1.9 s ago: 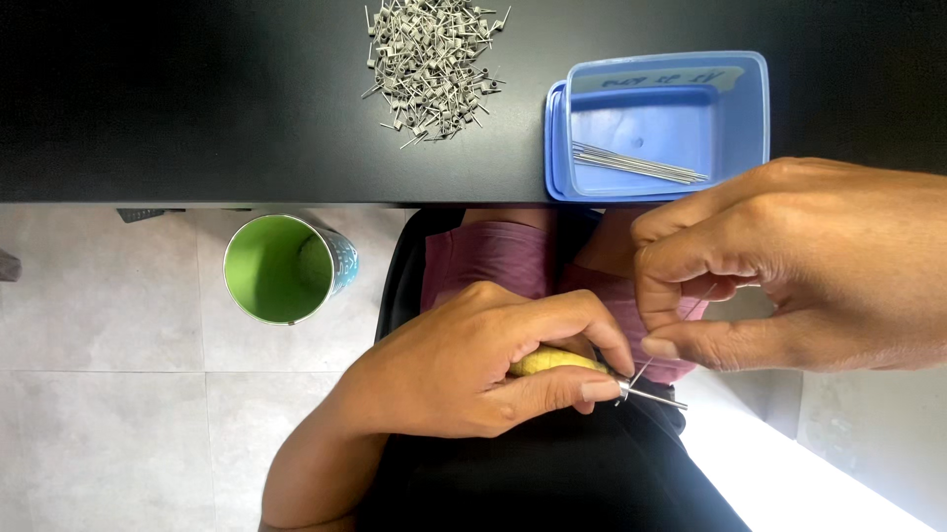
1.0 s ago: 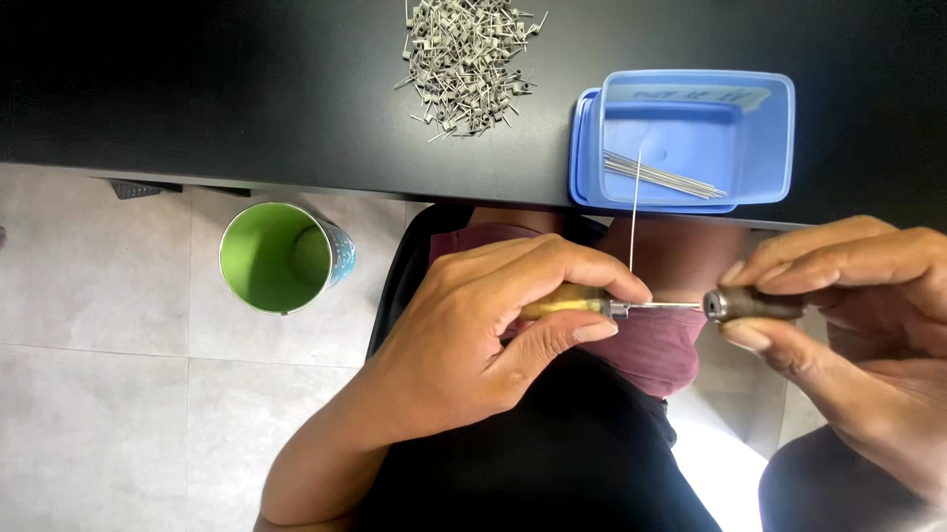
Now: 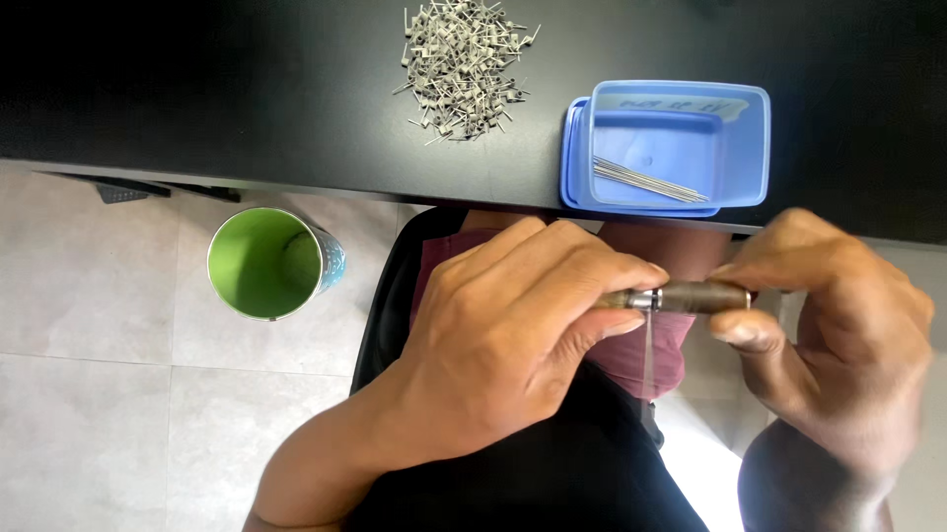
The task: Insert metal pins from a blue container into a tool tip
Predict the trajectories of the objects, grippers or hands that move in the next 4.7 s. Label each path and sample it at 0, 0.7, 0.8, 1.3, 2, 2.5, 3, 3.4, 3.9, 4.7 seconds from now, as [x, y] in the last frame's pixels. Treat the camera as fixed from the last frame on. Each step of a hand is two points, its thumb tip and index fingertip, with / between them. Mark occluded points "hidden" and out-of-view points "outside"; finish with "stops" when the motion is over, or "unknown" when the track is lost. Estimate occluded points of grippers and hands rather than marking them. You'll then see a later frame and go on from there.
yellow-handled winding tool: [610, 300] [610, 279] [618, 284] [615, 279] [611, 275] [612, 265] [366, 146] [483, 250] [575, 322] [582, 361]
dark metal cylindrical sleeve: [704, 297] [706, 283] [708, 286] [707, 281] [713, 284] [715, 283] [745, 236] [768, 200] [796, 158] hidden
thin metal pin: [650, 352] [666, 262] [668, 251] [652, 254] [663, 302] [677, 271] [435, 120] hidden hidden hidden
left hand: [639, 307]/[648, 277] [609, 262]/[663, 253] [625, 275]/[644, 267] [625, 275]/[634, 258] [615, 269]/[669, 254] [653, 290]/[607, 246] [395, 83]/[333, 125] [487, 207]/[450, 221] [579, 345]/[598, 311] [612, 386]/[620, 363]
right hand: [728, 325]/[730, 278] [699, 283]/[723, 245] [697, 305]/[745, 261] [718, 311]/[731, 259] [742, 351]/[710, 235] [715, 302]/[702, 306] [702, 164]/[687, 163] [666, 189]/[683, 193] [702, 218]/[719, 220] [642, 354]/[663, 378]

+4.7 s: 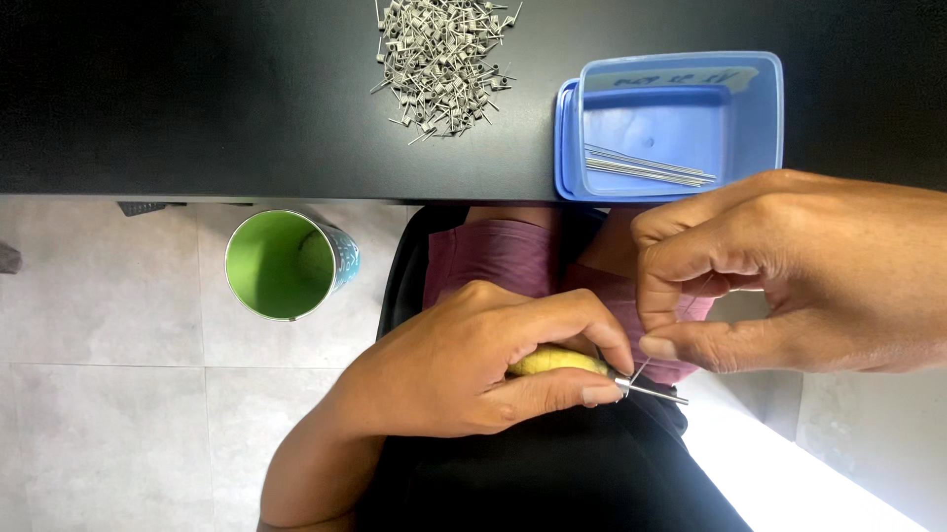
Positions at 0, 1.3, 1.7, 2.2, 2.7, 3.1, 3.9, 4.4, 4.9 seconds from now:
yellow-handled winding tool: [580, 368] [561, 314] [575, 318] [604, 305] [597, 277] [600, 280] [607, 277] [613, 269] [334, 160]
dark metal cylindrical sleeve: hidden [710, 302] [707, 305] [713, 293] [715, 270] [717, 275] [722, 282] [725, 278] hidden
thin metal pin: [656, 350] [603, 239] [625, 271] [705, 269] [676, 254] [672, 270] [664, 299] [681, 274] [400, 131]
left hand: [610, 396]/[621, 368] [591, 337]/[621, 296] [596, 342]/[629, 288] [605, 290]/[639, 292] [613, 266]/[652, 246] [626, 272]/[658, 250] [588, 261]/[670, 254] [648, 299]/[602, 247] [376, 96]/[316, 131]
right hand: [648, 353]/[672, 377] [681, 346]/[749, 298] [725, 332]/[740, 286] [709, 355]/[715, 257] [696, 307]/[766, 250] [707, 315]/[777, 237] [803, 351]/[704, 236] [726, 282]/[720, 314] [782, 109]/[732, 144]

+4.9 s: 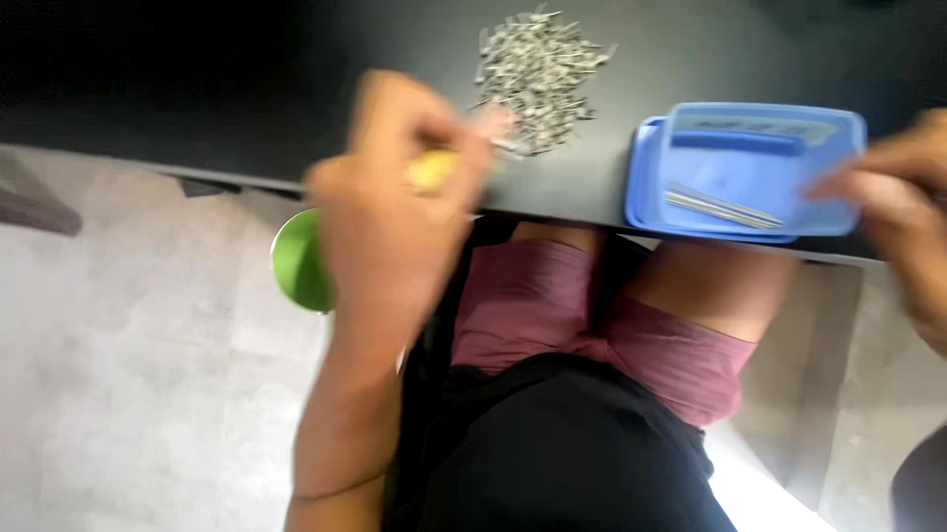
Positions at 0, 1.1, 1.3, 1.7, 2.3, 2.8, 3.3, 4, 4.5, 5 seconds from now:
yellow-handled winding tool: [451, 166] [648, 363] [657, 364] [653, 396] [658, 398] [655, 370] [653, 346] [698, 366] [712, 330] [721, 327]
dark metal cylindrical sleeve: hidden [911, 166] [930, 262] [913, 262] [890, 262] [873, 262] [811, 353] [796, 376] [791, 335] [809, 333]
thin metal pin: hidden [789, 219] [812, 308] [733, 386] [731, 383] [719, 301] [702, 272] [739, 368] [743, 332] [761, 328]
left hand: [498, 116]/[442, 140] [657, 370]/[670, 355] [663, 388]/[684, 358] [693, 423]/[695, 405] [693, 430]/[692, 405] [677, 391]/[709, 377] [679, 371]/[698, 346] [735, 392]/[762, 337] [717, 332]/[722, 317] [721, 321]/[738, 308]
right hand: [858, 170]/[802, 196] [786, 244]/[754, 218] [786, 335]/[791, 337] [717, 411]/[721, 416] [711, 408]/[720, 416] [814, 300]/[853, 206] [794, 384]/[871, 338] [800, 405]/[825, 344] [799, 343]/[829, 325] [808, 369]/[836, 311]

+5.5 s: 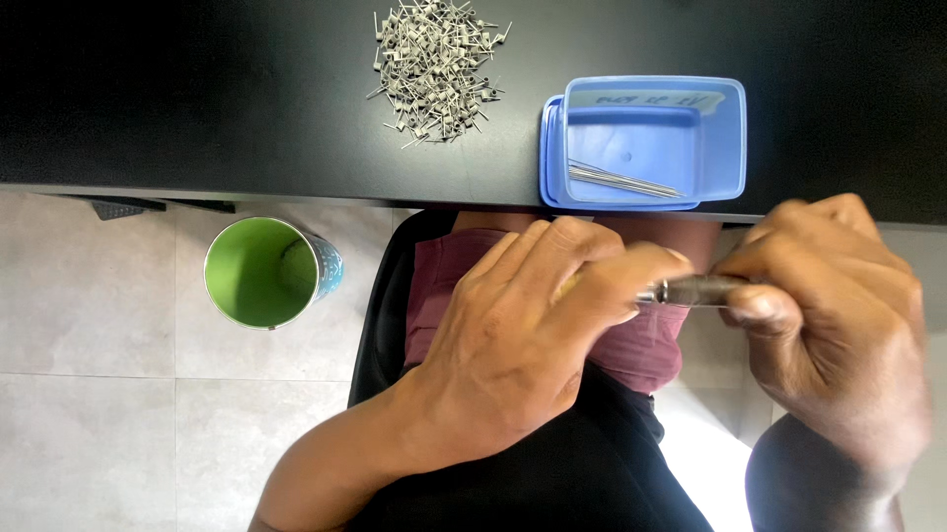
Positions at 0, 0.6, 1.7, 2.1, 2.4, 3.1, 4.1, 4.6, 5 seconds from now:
yellow-handled winding tool: [607, 288] [597, 281] [346, 156] [432, 245] [503, 286] [562, 341] [588, 406] [531, 291] [544, 309]
dark metal cylindrical sleeve: [707, 290] [703, 285] hidden hidden hidden [763, 213] [734, 286] [720, 320] [699, 302]
thin metal pin: [660, 291] [652, 301] [417, 122] hidden hidden hidden hidden hidden hidden
thin metal pin: hidden hidden hidden hidden hidden hidden [656, 351] [559, 207] [580, 223]
left hand: [618, 281]/[672, 259] [597, 272]/[663, 266] [339, 94]/[295, 136] [433, 203]/[395, 216] [509, 262]/[483, 252] [583, 346]/[599, 335] [601, 421]/[637, 413] [550, 303]/[577, 286] [571, 332]/[596, 296]
right hand: [752, 308]/[722, 308] [747, 336]/[691, 275] [662, 166]/[674, 152] [656, 160]/[699, 142] [658, 164]/[669, 154] [682, 281]/[709, 294] [647, 366]/[662, 379] [699, 346]/[682, 299] [687, 335]/[758, 290]

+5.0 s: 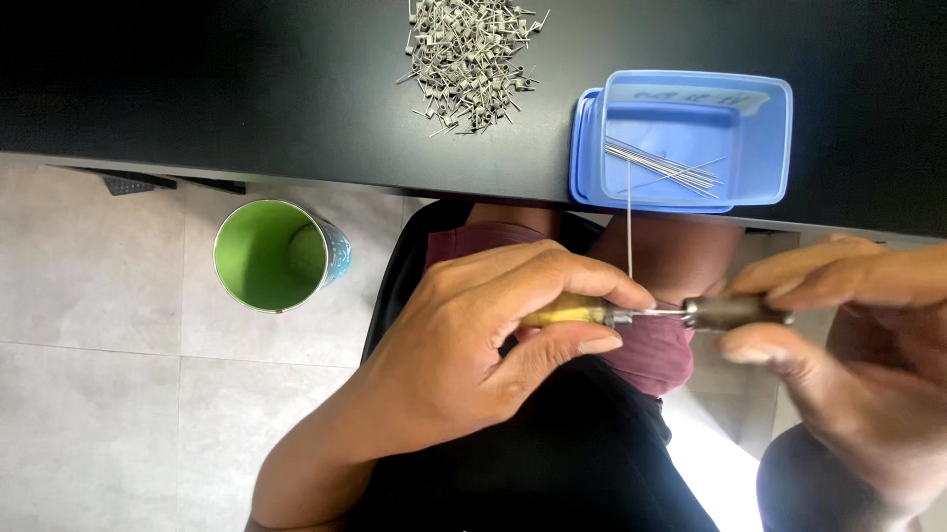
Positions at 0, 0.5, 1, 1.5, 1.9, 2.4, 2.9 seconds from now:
yellow-handled winding tool: [584, 312] [631, 316] [629, 296] [628, 289] [634, 289] [633, 287] [630, 271]
dark metal cylindrical sleeve: [737, 312] [739, 312] [742, 306] [732, 296] [742, 299] [743, 298] [734, 287]
thin metal pin: [629, 225] [680, 336] [682, 361] [676, 334] [685, 324] [691, 311] [694, 282]
left hand: [615, 337]/[639, 301] [665, 329]/[672, 298] [628, 276]/[708, 287] [637, 286]/[697, 271] [621, 276]/[706, 274] [636, 282]/[702, 271] [669, 302]/[613, 251]
right hand: [722, 345]/[802, 302] [763, 337]/[759, 298] [797, 315]/[763, 318] [723, 353]/[740, 269] [774, 327]/[740, 300] [740, 363]/[751, 246] [725, 317]/[713, 274]

